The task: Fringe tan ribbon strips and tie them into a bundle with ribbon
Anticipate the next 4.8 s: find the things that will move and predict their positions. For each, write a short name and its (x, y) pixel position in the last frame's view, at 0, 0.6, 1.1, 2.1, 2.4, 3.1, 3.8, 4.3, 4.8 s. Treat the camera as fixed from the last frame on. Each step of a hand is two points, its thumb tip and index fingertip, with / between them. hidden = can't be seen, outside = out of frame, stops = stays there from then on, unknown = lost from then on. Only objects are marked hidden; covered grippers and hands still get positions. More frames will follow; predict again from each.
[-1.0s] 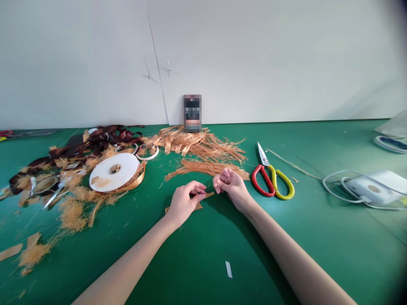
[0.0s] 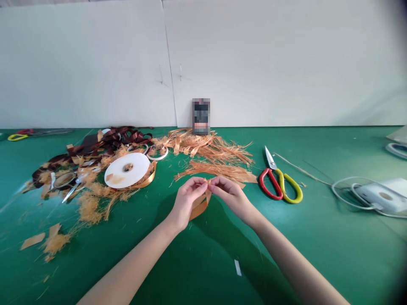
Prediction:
tan ribbon strip: (200, 208) (222, 224) (229, 228) (226, 225) (223, 226) (198, 221) (188, 233) stops
left hand: (208, 184)/(206, 184) (206, 184)/(206, 187) (204, 186)/(203, 189) (209, 189)/(206, 192) (196, 180)/(196, 182) (206, 187)/(204, 181) (210, 189)/(203, 181) (210, 191)/(204, 185) (210, 191)/(205, 186)
right hand: (210, 186)/(210, 190) (210, 184)/(212, 190) (209, 185)/(211, 191) (210, 184)/(213, 190) (214, 183)/(216, 189) (212, 189)/(214, 189) (209, 188)/(211, 188) (214, 185)/(216, 187) (213, 186)/(219, 180)

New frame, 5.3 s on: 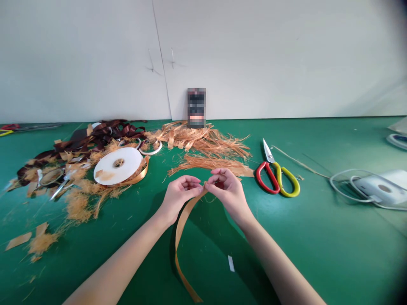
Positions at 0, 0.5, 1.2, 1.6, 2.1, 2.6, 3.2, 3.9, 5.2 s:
tan ribbon strip: (179, 232) (177, 233) (178, 232) (176, 233) (179, 226) (195, 189) (182, 181) (162, 182) (167, 186)
left hand: (204, 189)/(198, 183) (202, 187)/(197, 182) (204, 189)/(198, 185) (202, 188)/(197, 184) (191, 175)/(186, 171) (171, 165)/(157, 161) (170, 168)/(169, 159) (199, 182)/(198, 184) (203, 186)/(196, 179)
right hand: (204, 183)/(213, 175) (215, 177)/(223, 172) (209, 181)/(222, 176) (222, 174)/(232, 174) (189, 212)/(191, 191) (194, 191)/(199, 178) (209, 179)/(215, 171) (204, 184)/(213, 175) (206, 183)/(212, 177)

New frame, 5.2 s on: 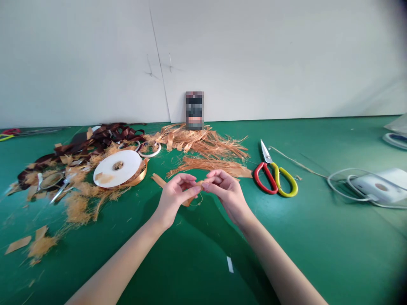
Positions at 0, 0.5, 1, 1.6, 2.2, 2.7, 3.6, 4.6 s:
tan ribbon strip: (165, 187) (162, 188) (156, 198) (156, 202) (155, 202) (154, 204) (152, 213) (151, 220)
left hand: (201, 187)/(194, 180) (201, 188)/(193, 185) (200, 187)/(191, 185) (201, 187)/(192, 186) (200, 187)/(192, 186) (197, 184)/(190, 184) (199, 183)/(195, 179) (200, 184)/(199, 187)
right hand: (204, 184)/(210, 178) (209, 177)/(216, 172) (210, 177)/(218, 171) (208, 177)/(218, 170) (206, 180)/(215, 171) (213, 173)/(221, 169) (200, 187)/(209, 174) (204, 181)/(212, 173)

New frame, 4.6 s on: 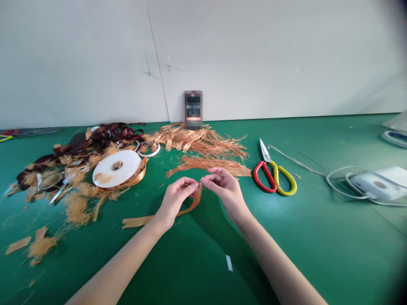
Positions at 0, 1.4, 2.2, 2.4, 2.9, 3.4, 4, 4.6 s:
tan ribbon strip: (150, 219) (151, 222) (185, 213) (185, 213) (186, 213) (186, 213) (202, 188) (187, 204)
left hand: (198, 183)/(198, 186) (204, 190)/(197, 185) (202, 189)/(195, 185) (200, 189)/(195, 186) (203, 190)/(197, 187) (204, 191)/(197, 189) (203, 192)/(197, 189) (199, 186)/(192, 182)
right hand: (203, 180)/(210, 172) (203, 186)/(209, 174) (205, 184)/(212, 173) (215, 177)/(224, 170) (207, 187)/(211, 176) (207, 187)/(212, 174) (211, 180)/(220, 171) (221, 172)/(228, 171)

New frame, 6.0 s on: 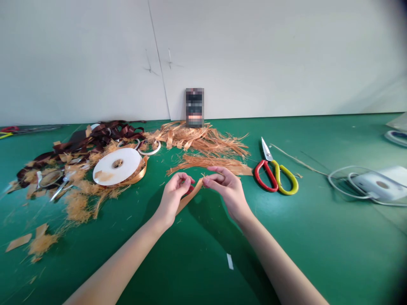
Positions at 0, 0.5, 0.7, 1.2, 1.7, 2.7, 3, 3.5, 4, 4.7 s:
tan ribbon strip: (186, 200) (186, 208) (186, 212) (200, 189) (201, 185) (189, 205) (190, 206) (188, 208) (187, 208) (184, 209)
left hand: (193, 177)/(191, 182) (199, 184)/(194, 184) (200, 185)/(196, 180) (205, 191)/(197, 188) (202, 186)/(194, 183) (204, 189)/(196, 186) (203, 189)/(197, 188) (203, 188)/(197, 186) (201, 185)/(195, 184) (201, 185)/(195, 184)
right hand: (205, 179)/(210, 170) (202, 182)/(209, 174) (204, 180)/(211, 172) (204, 187)/(214, 172) (211, 178)/(217, 170) (203, 184)/(210, 173) (210, 182)/(218, 172) (202, 185)/(209, 174) (213, 173)/(222, 170) (205, 177)/(214, 173)

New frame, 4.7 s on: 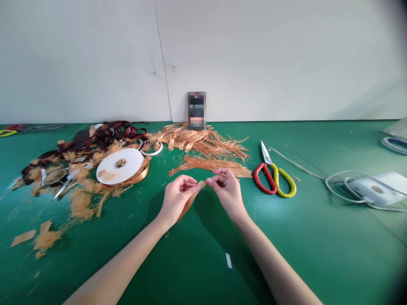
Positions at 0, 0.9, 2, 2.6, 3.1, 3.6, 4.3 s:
tan ribbon strip: (186, 208) (187, 207) (183, 205) (182, 211) (194, 206) (198, 210) (199, 211)
scissors with red and yellow handles: (271, 171) (271, 171) (272, 171) (276, 181) (283, 199) (246, 204) (244, 204)
left hand: (202, 186)/(196, 185) (200, 184)/(194, 186) (190, 176)/(188, 174) (191, 173)/(187, 172) (203, 161)/(198, 148) (203, 164)/(198, 152) (200, 166)/(196, 156)
right hand: (206, 178)/(215, 174) (212, 175)/(225, 173) (276, 186)/(279, 184) unknown

